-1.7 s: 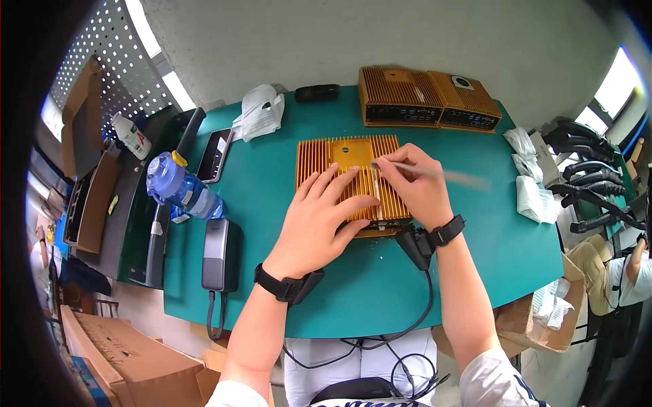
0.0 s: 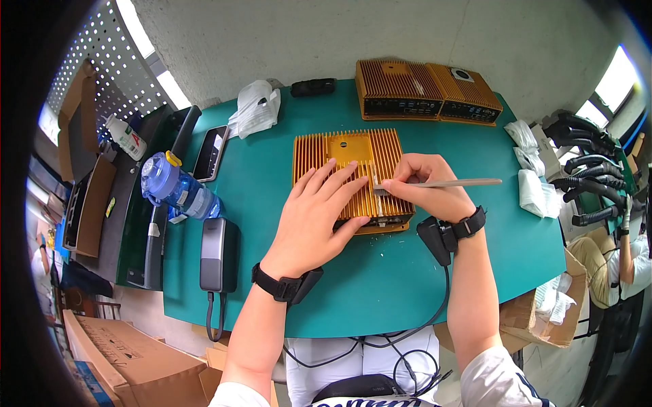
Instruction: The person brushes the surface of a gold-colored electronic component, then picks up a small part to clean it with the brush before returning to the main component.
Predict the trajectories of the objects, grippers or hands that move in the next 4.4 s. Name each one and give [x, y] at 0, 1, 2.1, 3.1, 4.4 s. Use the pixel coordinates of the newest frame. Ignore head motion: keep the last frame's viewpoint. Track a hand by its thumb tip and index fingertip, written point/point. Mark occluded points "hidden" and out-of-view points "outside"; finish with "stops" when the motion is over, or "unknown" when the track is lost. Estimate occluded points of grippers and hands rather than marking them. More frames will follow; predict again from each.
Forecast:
gray long-handled cleaning tool: [438, 184] [427, 151] [420, 140] [394, 131] [401, 127]
right hand: [386, 183]/[403, 190] [391, 150]/[381, 160] [387, 149]/[380, 160] [377, 152]/[374, 152] [380, 150]/[377, 154]

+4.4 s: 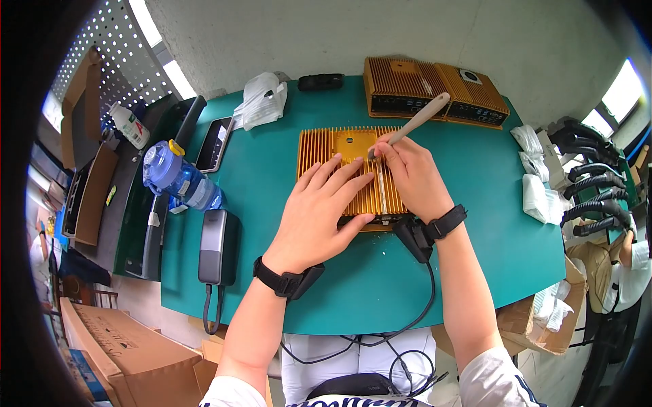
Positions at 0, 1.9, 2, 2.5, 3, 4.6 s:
gray long-handled cleaning tool: [410, 125] [409, 126] [408, 125] [412, 128] [413, 129] [430, 143]
right hand: [387, 147]/[384, 151] [387, 147]/[384, 147] [387, 147]/[384, 147] [389, 147]/[385, 147] [390, 148]/[386, 150] [385, 170]/[386, 169]

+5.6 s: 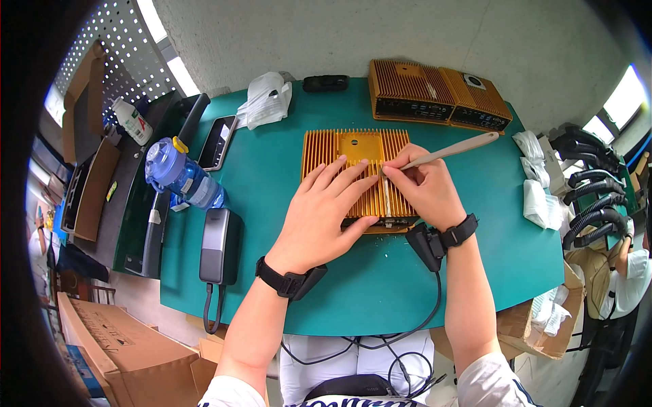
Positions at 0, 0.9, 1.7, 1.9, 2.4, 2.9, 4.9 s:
gray long-handled cleaning tool: [439, 154] [445, 181] [444, 178] [445, 179] [439, 178] [441, 181] [434, 148]
right hand: [389, 170]/[393, 171] [391, 172]/[395, 174] [392, 169]/[395, 172] [392, 169]/[395, 172] [391, 163]/[392, 163] [391, 168]/[394, 167] [397, 162]/[392, 157]

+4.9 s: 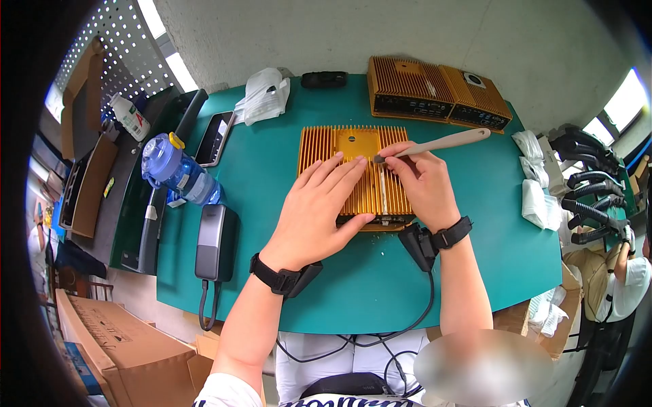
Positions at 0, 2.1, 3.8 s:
gray long-handled cleaning tool: [432, 146] [441, 164] [436, 143]
right hand: [394, 160]/[389, 154] [393, 170]/[393, 169] [391, 162]/[391, 165]

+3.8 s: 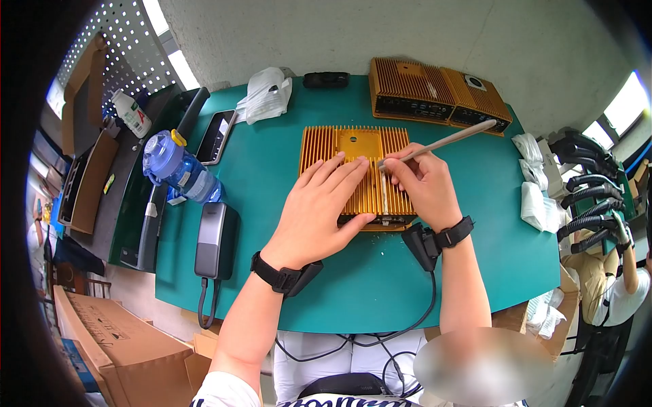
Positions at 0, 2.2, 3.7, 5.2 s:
gray long-handled cleaning tool: [437, 144] [422, 152] [404, 125] [427, 149]

